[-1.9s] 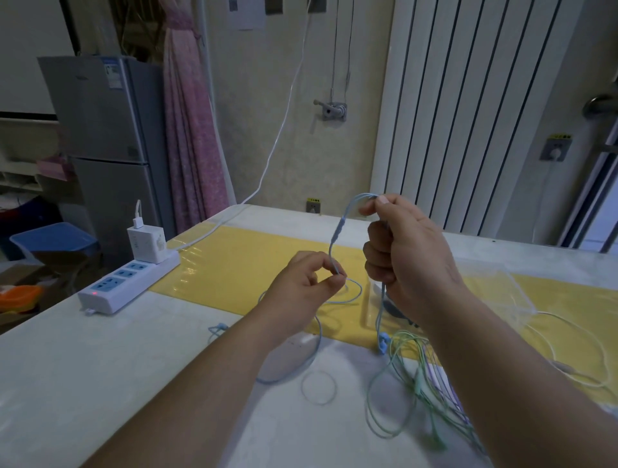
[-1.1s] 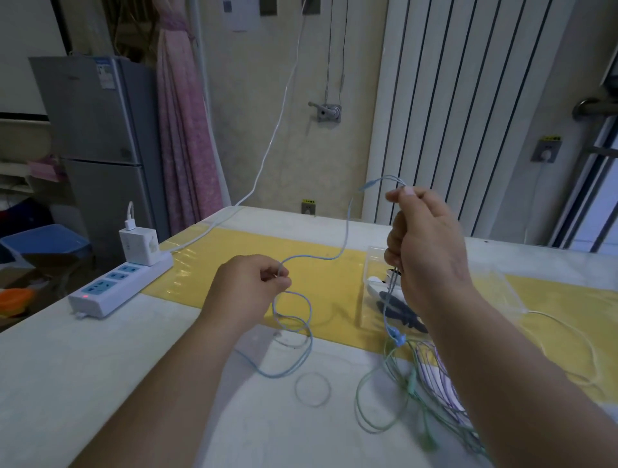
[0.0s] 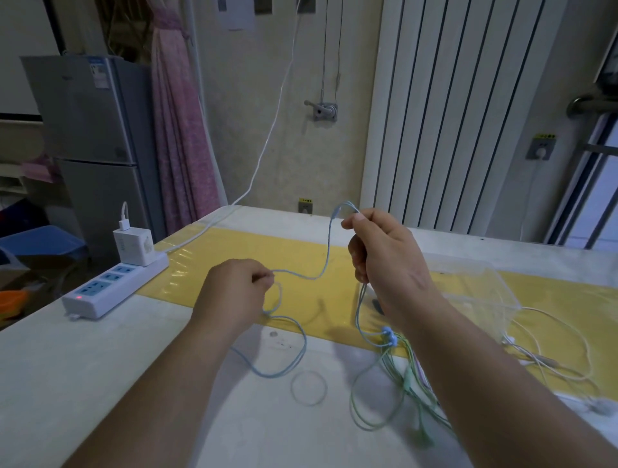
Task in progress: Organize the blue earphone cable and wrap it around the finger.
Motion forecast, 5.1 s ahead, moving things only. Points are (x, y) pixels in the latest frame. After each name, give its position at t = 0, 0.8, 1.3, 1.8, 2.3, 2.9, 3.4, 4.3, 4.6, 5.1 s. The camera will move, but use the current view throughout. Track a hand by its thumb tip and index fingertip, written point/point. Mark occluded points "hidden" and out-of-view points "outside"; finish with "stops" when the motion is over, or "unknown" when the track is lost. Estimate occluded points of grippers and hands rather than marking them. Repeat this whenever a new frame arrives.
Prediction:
blue earphone cable: (319, 275) (309, 262) (303, 271) (296, 270) (286, 260) (290, 254) (308, 290) (298, 260) (293, 261) (289, 269)
left hand: (266, 274)/(271, 279) (274, 258)/(266, 265) (280, 254)/(277, 263) (261, 241)/(260, 247) (225, 234)/(225, 241) (208, 264)/(207, 240) (208, 235)/(231, 237) (261, 248)/(264, 257) (239, 238)/(243, 250) (228, 239)/(235, 247)
right hand: (356, 220)/(342, 231) (345, 244)/(332, 249) (325, 259)/(315, 270) (317, 264)/(309, 272) (317, 255)/(312, 265) (338, 234)/(325, 244) (331, 251)/(319, 264) (327, 254)/(325, 267) (327, 251)/(327, 269) (325, 283)/(318, 280)

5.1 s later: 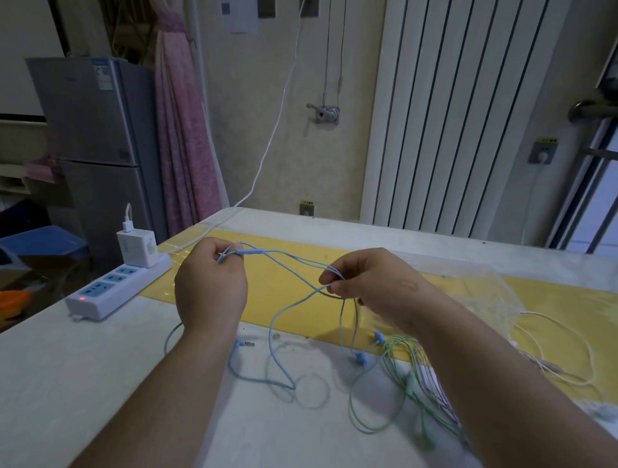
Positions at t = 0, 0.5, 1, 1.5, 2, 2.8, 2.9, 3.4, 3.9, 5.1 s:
blue earphone cable: (293, 272) (294, 271) (290, 283) (294, 283) (292, 260) (321, 290) (322, 294) (303, 263) (312, 273) (300, 255)
left hand: (232, 241)/(238, 249) (229, 241)/(236, 249) (228, 243)/(235, 248) (229, 240)/(236, 248) (233, 241)/(238, 249) (298, 302)/(306, 248) (308, 304)/(318, 264) (276, 253)/(290, 251) (307, 293)/(308, 229) (238, 268)/(247, 268)
right hand: (328, 286)/(321, 283) (336, 263)/(331, 273) (333, 259)/(326, 269) (326, 268)/(321, 279) (331, 270)/(328, 274) (329, 266)/(320, 262) (324, 266)/(317, 262) (311, 272)/(318, 279) (323, 270)/(331, 274) (341, 243)/(343, 262)

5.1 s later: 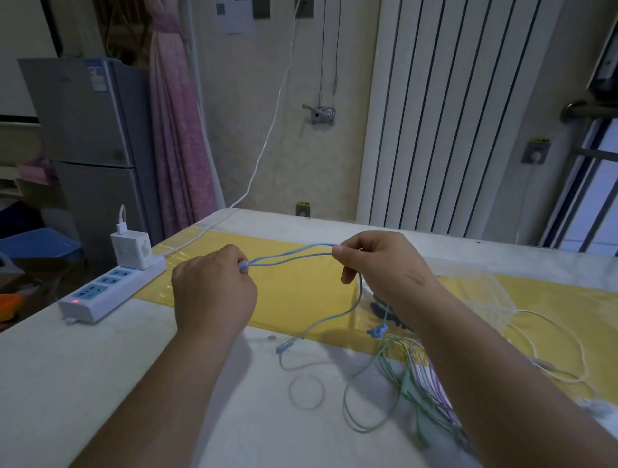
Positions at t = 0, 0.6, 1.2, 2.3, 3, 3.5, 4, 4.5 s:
blue earphone cable: (295, 256) (307, 257) (293, 272) (291, 241) (299, 232) (283, 250) (281, 253) (282, 263)
left hand: (233, 269)/(242, 269) (307, 285)/(309, 282) (256, 243)/(255, 253) (291, 291)/(291, 279) (295, 265)/(291, 263) (245, 235)/(254, 244) (207, 238)/(218, 246) (209, 238)/(225, 244)
right hand: (335, 244)/(338, 263) (317, 263)/(327, 277) (321, 284)/(335, 310) (352, 225)/(358, 252) (333, 248)/(326, 271) (297, 271)/(313, 294) (314, 268)/(328, 284) (328, 286)/(337, 299)

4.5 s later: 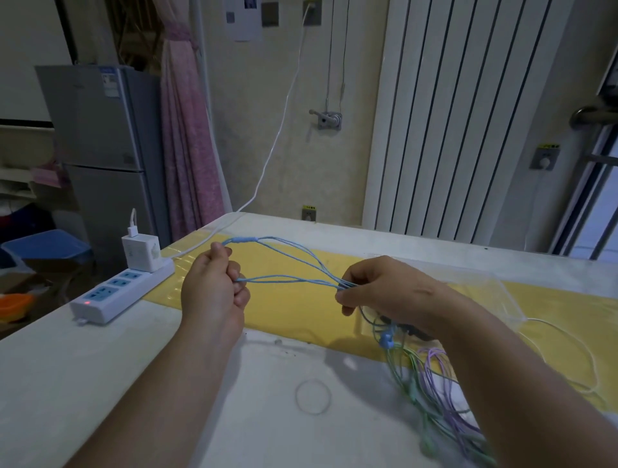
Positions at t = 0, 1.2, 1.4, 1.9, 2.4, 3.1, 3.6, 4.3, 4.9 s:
blue earphone cable: (290, 267) (291, 264) (293, 262) (290, 250) (277, 276) (279, 292) (294, 289) (312, 322) (312, 329)
left hand: (218, 242)/(233, 248) (230, 241)/(242, 250) (230, 240)/(242, 250) (220, 238)/(235, 251) (189, 238)/(208, 243) (207, 250)/(216, 258) (242, 246)/(254, 252) (290, 290)/(287, 305) (293, 299)/(289, 313)
right hand: (335, 291)/(344, 304) (327, 305)/(332, 297) (336, 295)/(336, 293) (347, 260)/(335, 267) (323, 284)/(333, 307) (315, 287)/(342, 317) (331, 265)/(354, 300) (325, 272)/(310, 256) (317, 279)/(314, 282)

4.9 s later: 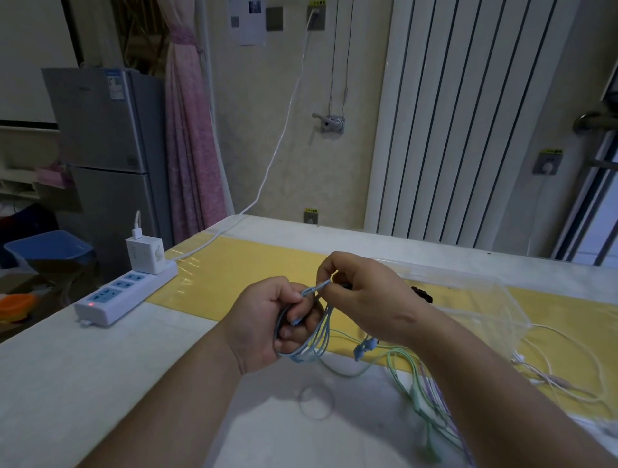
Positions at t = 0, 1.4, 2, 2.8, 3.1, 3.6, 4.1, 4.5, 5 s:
blue earphone cable: (317, 333) (330, 291) (346, 355) (406, 388) (401, 395) (395, 400) (384, 389) (389, 385) (407, 387)
left hand: (298, 303)/(294, 317) (296, 287)/(302, 282) (332, 332)/(336, 328) (392, 349)/(397, 351) (396, 348)/(400, 347) (396, 356)/(398, 352) (383, 353)/(389, 350) (374, 351)/(383, 355) (399, 362)/(401, 359)
right hand: (321, 283)/(318, 286) (354, 284)/(339, 289) (373, 370)/(365, 362) (430, 443)/(433, 422) outside/(442, 458) (405, 401)/(400, 386) (388, 412)/(398, 377) (408, 406)/(391, 379) (438, 399)/(423, 382)

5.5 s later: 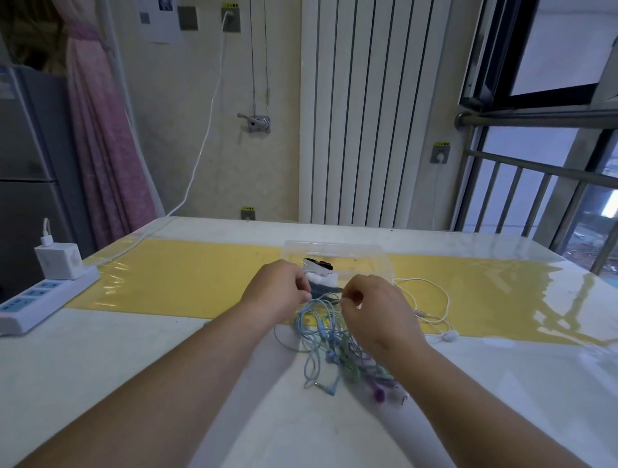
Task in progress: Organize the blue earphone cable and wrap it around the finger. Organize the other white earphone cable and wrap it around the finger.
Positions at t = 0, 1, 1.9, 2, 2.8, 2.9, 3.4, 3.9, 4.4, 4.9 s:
white earphone cable: (425, 311) (423, 312) (445, 245) (450, 237) (421, 218) (396, 206) (237, 240) (230, 283) (226, 280) (228, 287)
left hand: (306, 293)/(307, 294) (401, 309)/(408, 307) (460, 288)/(451, 271) (442, 275)/(433, 282) (424, 188)/(437, 193) (397, 181)/(410, 183) (242, 229)/(248, 230) (226, 296)/(223, 295) (207, 288)/(227, 272) (184, 264)/(194, 258)
right hand: (349, 294)/(342, 297) (432, 318)/(434, 324) (487, 210)/(476, 210) (508, 196)/(498, 195) (430, 229)/(426, 244) (405, 220)/(397, 235) (242, 259)/(239, 275) (238, 287)/(242, 289) (261, 274)/(261, 257) (294, 245)/(280, 259)

